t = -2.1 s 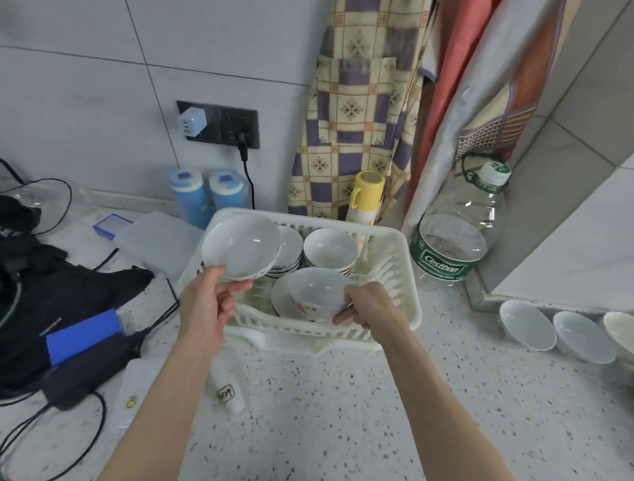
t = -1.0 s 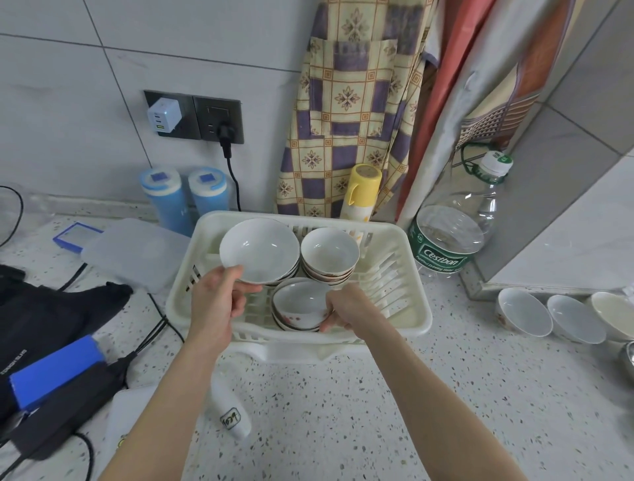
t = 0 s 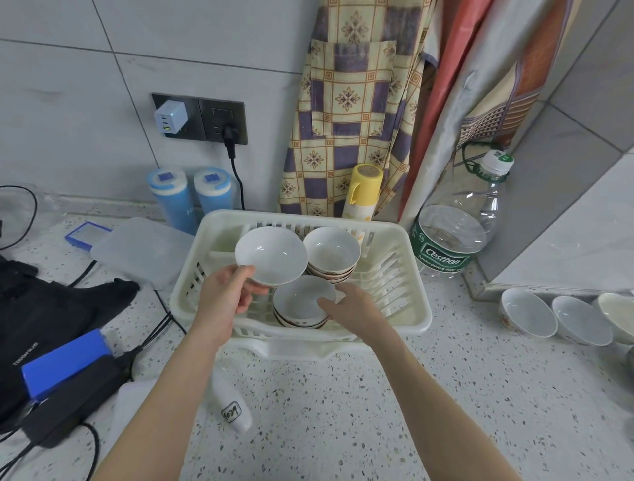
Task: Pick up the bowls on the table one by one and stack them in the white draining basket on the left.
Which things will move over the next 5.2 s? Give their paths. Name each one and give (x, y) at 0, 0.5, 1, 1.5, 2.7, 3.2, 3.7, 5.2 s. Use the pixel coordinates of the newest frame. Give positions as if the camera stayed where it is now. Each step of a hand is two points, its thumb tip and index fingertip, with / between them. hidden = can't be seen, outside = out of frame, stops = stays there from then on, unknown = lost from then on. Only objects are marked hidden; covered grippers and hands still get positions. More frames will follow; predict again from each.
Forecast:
white patterned bowl: (271, 256) (274, 257) (278, 263) (289, 278) (302, 294) (302, 295) (301, 295) (310, 298)
left hand: (252, 268)/(259, 270) (254, 269)/(261, 272) (258, 271)/(263, 273) (265, 276)/(269, 289) (271, 297)/(279, 293) (273, 299)/(273, 288) (266, 294)/(262, 306) (529, 321)/(516, 325)
right hand: (322, 299)/(328, 288) (314, 313)/(323, 285) (301, 325)/(322, 283) (334, 278)/(326, 277) (332, 302)/(320, 306) (331, 300)/(326, 305) (336, 301)/(330, 317) (603, 348)/(592, 352)

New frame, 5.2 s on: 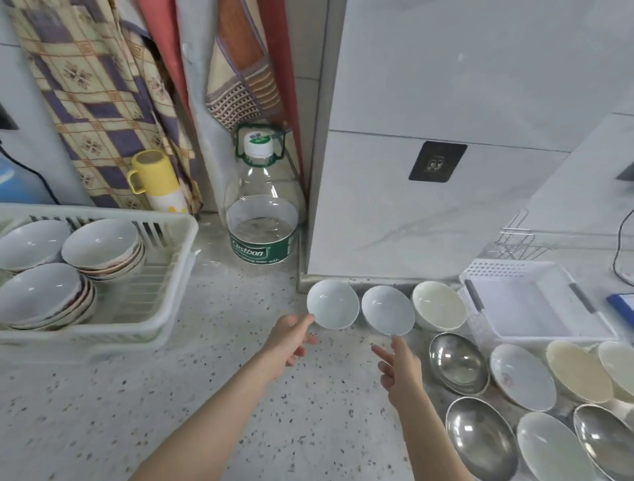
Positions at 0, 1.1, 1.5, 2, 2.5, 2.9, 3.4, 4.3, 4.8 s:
plain white bowl: (333, 303) (275, 325) (123, 290) outside outside outside (3, 249) (17, 246) (54, 257)
bluish white bowl: (387, 310) (361, 317) (259, 289) (116, 276) (103, 291) (95, 296) (116, 302) (118, 303) (75, 307)
left hand: (312, 314)/(309, 317) (252, 350)/(262, 340) (107, 324)/(121, 318) outside outside outside outside outside/(5, 267) (15, 272)/(35, 271)
right hand: (389, 338)/(387, 343) (371, 347)/(367, 342) (286, 314)/(277, 311) (143, 283)/(151, 295) (137, 292)/(148, 298) (147, 296)/(133, 293) (159, 300)/(165, 294) (154, 312)/(164, 299) (105, 240)/(109, 256)

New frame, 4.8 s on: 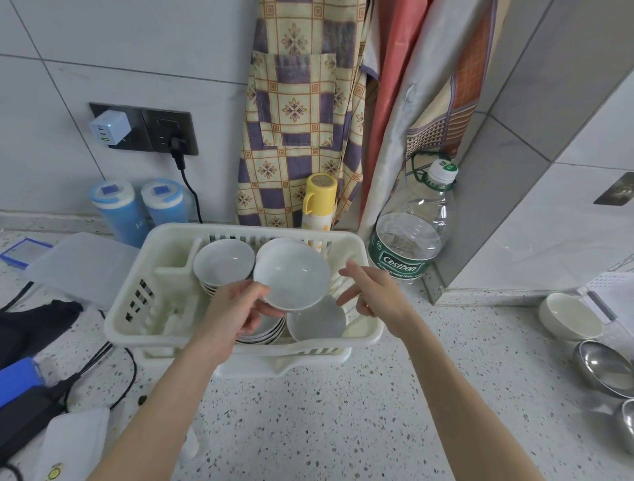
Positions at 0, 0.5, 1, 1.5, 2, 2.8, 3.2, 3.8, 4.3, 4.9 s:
plain white bowl: (291, 276) (327, 296) (319, 307) (316, 313) stops
left hand: (263, 290)/(274, 289) (310, 301)/(307, 288) (299, 331)/(301, 344) (309, 337)/(305, 342) (310, 337)/(309, 341) (377, 323)/(385, 316) (482, 368)/(491, 363) (584, 435)/(591, 436) outside outside
right hand: (347, 260)/(336, 274) (364, 293)/(354, 296) (356, 301)/(356, 299) (348, 306)/(348, 307) (344, 310)/(346, 307) (443, 307)/(428, 297) (535, 343)/(512, 331) outside outside outside

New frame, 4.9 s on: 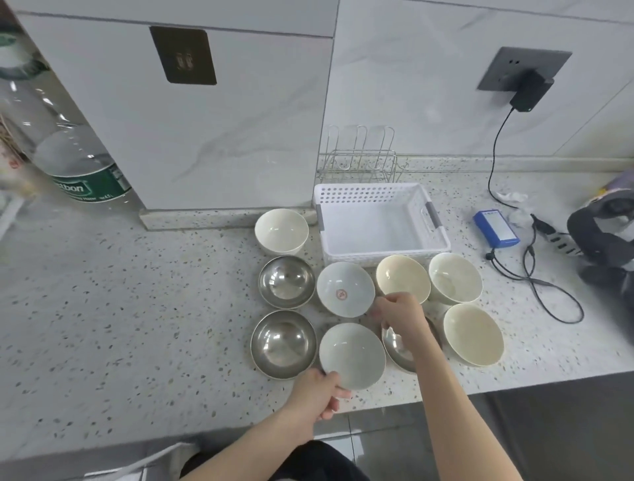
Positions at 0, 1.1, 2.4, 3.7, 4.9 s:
pale green-white bowl: (352, 355) (241, 273) outside outside outside
white bowl with red emblem: (346, 290) (345, 290) (43, 250) outside hidden
left hand: (332, 382)/(338, 379) (219, 302)/(232, 298) outside outside outside
right hand: (384, 308)/(381, 321) (371, 314)/(362, 313) (72, 275)/(61, 281) outside outside

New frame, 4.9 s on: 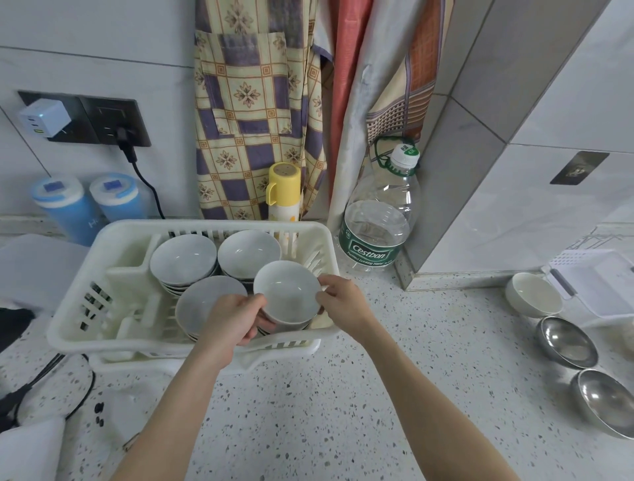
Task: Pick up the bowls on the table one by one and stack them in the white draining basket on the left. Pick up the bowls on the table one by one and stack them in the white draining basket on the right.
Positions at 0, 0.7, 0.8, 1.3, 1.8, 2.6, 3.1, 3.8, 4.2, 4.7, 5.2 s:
cream striped bowl: outside outside outside outside outside outside outside outside outside outside (595, 282)
cream striped bowl: outside outside outside outside outside outside outside outside outside outside (602, 276)
left hand: (259, 304)/(268, 315) (256, 308)/(260, 296) (256, 309)/(259, 299) (262, 307)/(264, 295) (426, 350)/(431, 352) (624, 377)/(629, 376) outside outside/(633, 352) outside outside (595, 298)/(593, 297)
right hand: (321, 295)/(309, 290) (322, 303)/(308, 298) (321, 303)/(310, 298) (332, 291)/(324, 281) (475, 334)/(464, 324) outside outside outside outside outside (622, 279)/(633, 282)

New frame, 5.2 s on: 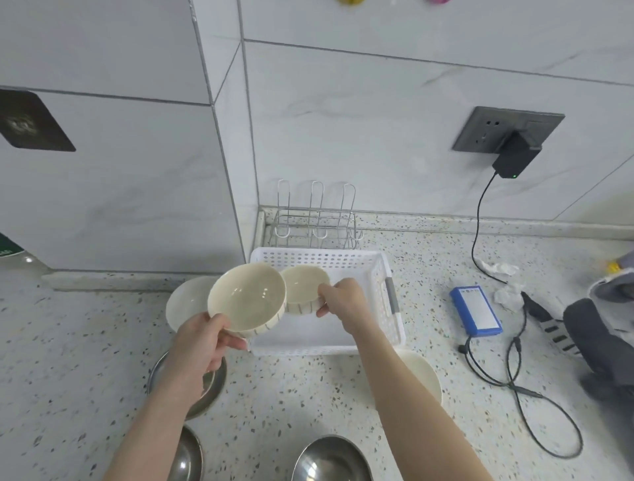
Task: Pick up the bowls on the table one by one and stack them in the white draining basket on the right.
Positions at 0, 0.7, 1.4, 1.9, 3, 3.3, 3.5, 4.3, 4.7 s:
cream striped bowl: (247, 299) (257, 293) (292, 277) (289, 275) (295, 276) stops
cream striped bowl: (305, 289) (301, 279) (297, 292) (294, 301) stops
ivory ribbed bowl: (189, 303) (189, 303) (189, 303) (189, 303) (189, 303) (189, 303) (189, 303) (171, 302) (203, 310)
ivory bowl: (421, 375) (421, 375) (421, 375) (421, 375) (421, 375) (421, 375) (421, 375) (421, 375) (405, 382)
left hand: (224, 322)/(233, 320) (235, 315)/(244, 309) (271, 288)/(276, 290) (284, 284)/(267, 256) (194, 292)/(193, 292) (170, 313)/(163, 318) (178, 320)/(175, 326) (150, 332)/(157, 333) (180, 341)/(186, 344)
right hand: (328, 295)/(331, 301) (314, 289)/(312, 296) (319, 276)/(319, 279) (316, 276)/(318, 285) (334, 304)/(335, 291) (328, 345)/(326, 332) (326, 362)/(325, 346) (417, 427)/(445, 432) (404, 421)/(406, 412)

